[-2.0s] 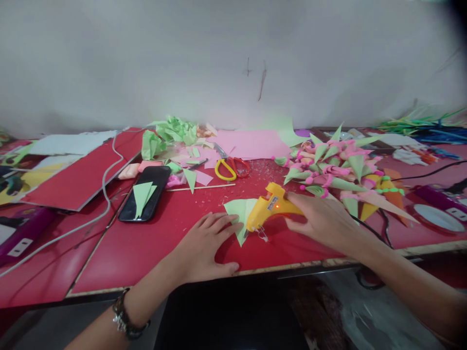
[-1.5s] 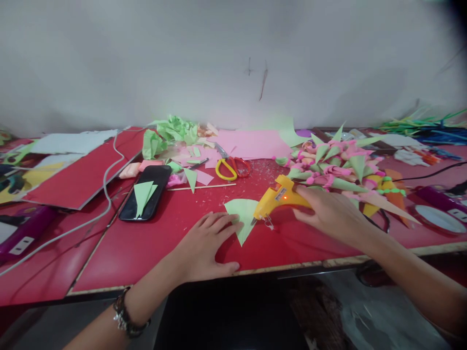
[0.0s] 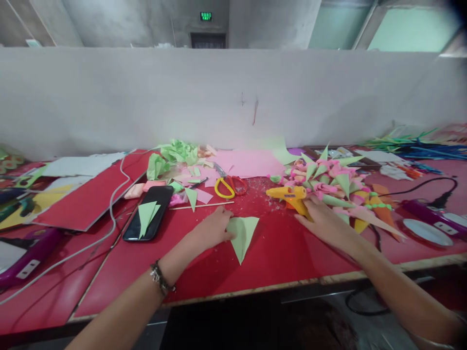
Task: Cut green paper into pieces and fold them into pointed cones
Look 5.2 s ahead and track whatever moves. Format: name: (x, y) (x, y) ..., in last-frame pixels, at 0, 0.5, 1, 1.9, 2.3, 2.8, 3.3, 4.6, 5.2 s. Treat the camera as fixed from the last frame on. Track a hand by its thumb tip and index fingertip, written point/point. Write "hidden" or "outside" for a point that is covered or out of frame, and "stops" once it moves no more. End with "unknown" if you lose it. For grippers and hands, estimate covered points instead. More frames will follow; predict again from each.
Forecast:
green paper cone: (242, 234) (240, 220) (224, 210) (241, 199) (236, 196) (238, 195) (235, 211) (194, 177) (200, 180)
scissors with yellow and red handles: (227, 183) (227, 183) (227, 183) (227, 183) (227, 183) (227, 183) (227, 183) (223, 181) (243, 180)
left hand: (234, 235)/(233, 221) (234, 221)/(231, 218) (224, 211)/(226, 204) (231, 205)/(232, 209) (220, 197)/(222, 207) (190, 184)/(204, 190) (230, 217)/(223, 235) (197, 186)/(193, 193) (201, 186)/(199, 191)
right hand: (298, 212)/(299, 207) (286, 224)/(279, 221) (230, 211)/(224, 213) (235, 202)/(237, 209) (237, 199)/(234, 213) (239, 199)/(238, 213) (232, 212)/(233, 218) (220, 182)/(224, 178) (236, 177)/(232, 189)

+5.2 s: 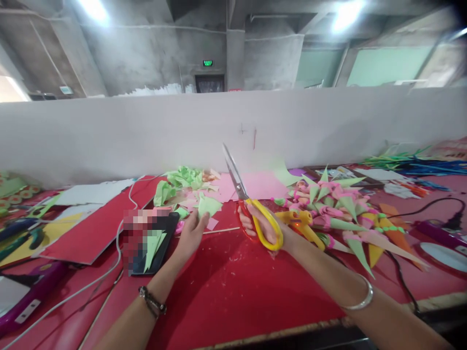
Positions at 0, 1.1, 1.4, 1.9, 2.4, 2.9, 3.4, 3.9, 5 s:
green paper cone: (208, 207) (204, 207) (206, 208) (206, 208) (212, 212) (214, 215) (206, 216) (172, 186) (200, 244)
scissors with yellow and red handles: (250, 208) (248, 232) (250, 235) (251, 235) (250, 234) (249, 238) (245, 244) (240, 255) (237, 236)
left hand: (209, 214)/(207, 219) (200, 211)/(197, 222) (202, 211)/(200, 222) (201, 211)/(200, 221) (206, 214)/(202, 226) (216, 219)/(212, 221) (209, 212)/(203, 225) (186, 183)/(182, 197) (216, 236)/(207, 247)
right hand: (243, 206)/(240, 217) (240, 251)/(241, 229) (240, 248)/(247, 237) (243, 247)/(253, 239) (242, 249)/(251, 238) (238, 255)/(252, 243) (236, 252)/(248, 245) (235, 257)/(244, 246) (238, 235)/(231, 221)

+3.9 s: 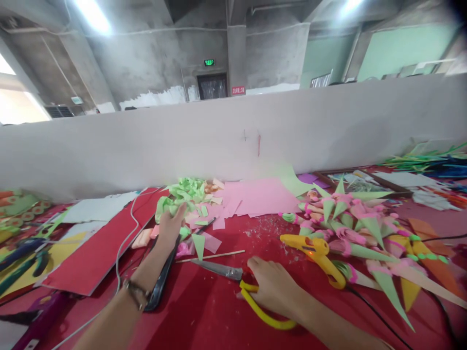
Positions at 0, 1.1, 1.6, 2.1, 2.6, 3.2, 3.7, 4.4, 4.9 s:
green paper cone: (170, 209) (200, 292) (218, 298) (223, 279) (223, 289) (220, 298) (153, 268) stops
scissors with yellow and red handles: (246, 281) (243, 263) stops
left hand: (185, 204)/(181, 220) (216, 280)/(205, 293) (228, 310)/(230, 290) (211, 283)/(219, 295) (209, 281)/(206, 308) (195, 305)/(176, 342) (139, 284)/(143, 274) (171, 278)/(174, 265) (245, 215)/(245, 218)
right hand: (240, 291)/(250, 275) (242, 272)/(233, 253) (219, 309)/(219, 317) (229, 285)/(214, 272) (234, 284)/(229, 289) (240, 276)/(232, 285) (262, 283)/(255, 284) (270, 285)/(254, 271) (265, 279)/(254, 270)

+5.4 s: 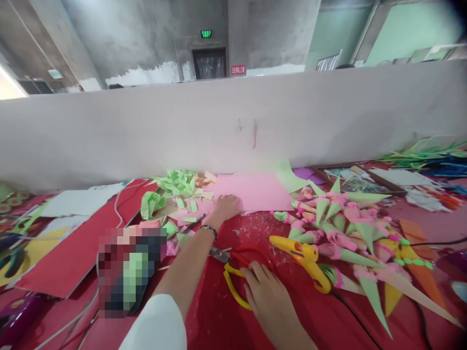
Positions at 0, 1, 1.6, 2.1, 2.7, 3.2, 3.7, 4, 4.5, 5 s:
scissors with yellow and red handles: (231, 264) (231, 264) (225, 267) (222, 204) (226, 211) stops
pink paper sheet: (242, 192) (191, 150) (105, 218) outside (102, 283) (171, 280) outside outside (224, 312) (222, 311)
left hand: (241, 208)/(239, 201) (169, 164)/(177, 167) (38, 233)/(35, 255) outside (34, 304)/(26, 332) outside/(123, 341) outside outside/(204, 343) (181, 349)/(170, 312) (174, 342)/(187, 322)
right hand: (251, 282)/(242, 270) (250, 282)/(241, 275) (241, 283)/(235, 261) (223, 213)/(229, 201) (212, 203)/(204, 218) (259, 276)/(259, 224) outside outside (270, 322)/(274, 307) (269, 305)/(272, 292)

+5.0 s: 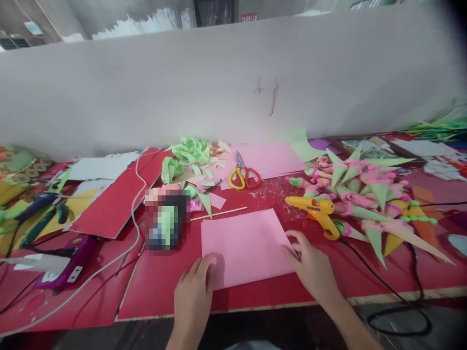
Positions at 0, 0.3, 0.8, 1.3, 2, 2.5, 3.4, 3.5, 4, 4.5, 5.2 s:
left hand: (207, 268)/(214, 257) (207, 264)/(214, 258) (204, 267)/(211, 257) (226, 265)/(231, 246) (251, 262)/(252, 243) (250, 268)/(250, 245) (207, 280)/(208, 253) (206, 280)/(206, 251) (212, 273)/(202, 251) (204, 270)/(209, 263) (203, 270)/(207, 251)
right hand: (284, 245)/(285, 238) (284, 241)/(284, 243) (284, 241)/(288, 250) (285, 244)/(286, 249) (285, 241)/(285, 246) (284, 242)/(286, 247) stops

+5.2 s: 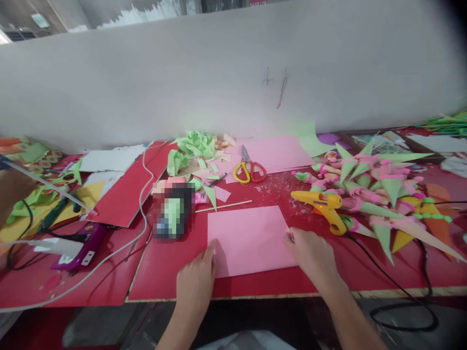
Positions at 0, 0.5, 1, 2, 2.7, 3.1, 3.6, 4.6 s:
left hand: (208, 258)/(211, 241) (205, 255)/(214, 238) (265, 264)/(257, 234) (249, 264)/(249, 235) (218, 266)/(222, 239) (216, 266)/(220, 239) (211, 268)/(217, 240) (216, 265)/(199, 233)
right hand: (290, 236)/(292, 242) (290, 235)/(292, 241) (290, 234)/(293, 241) (291, 235)/(292, 240) (261, 252)/(249, 234) (247, 306)/(239, 271) (307, 292)/(294, 268) (292, 253)/(282, 247)

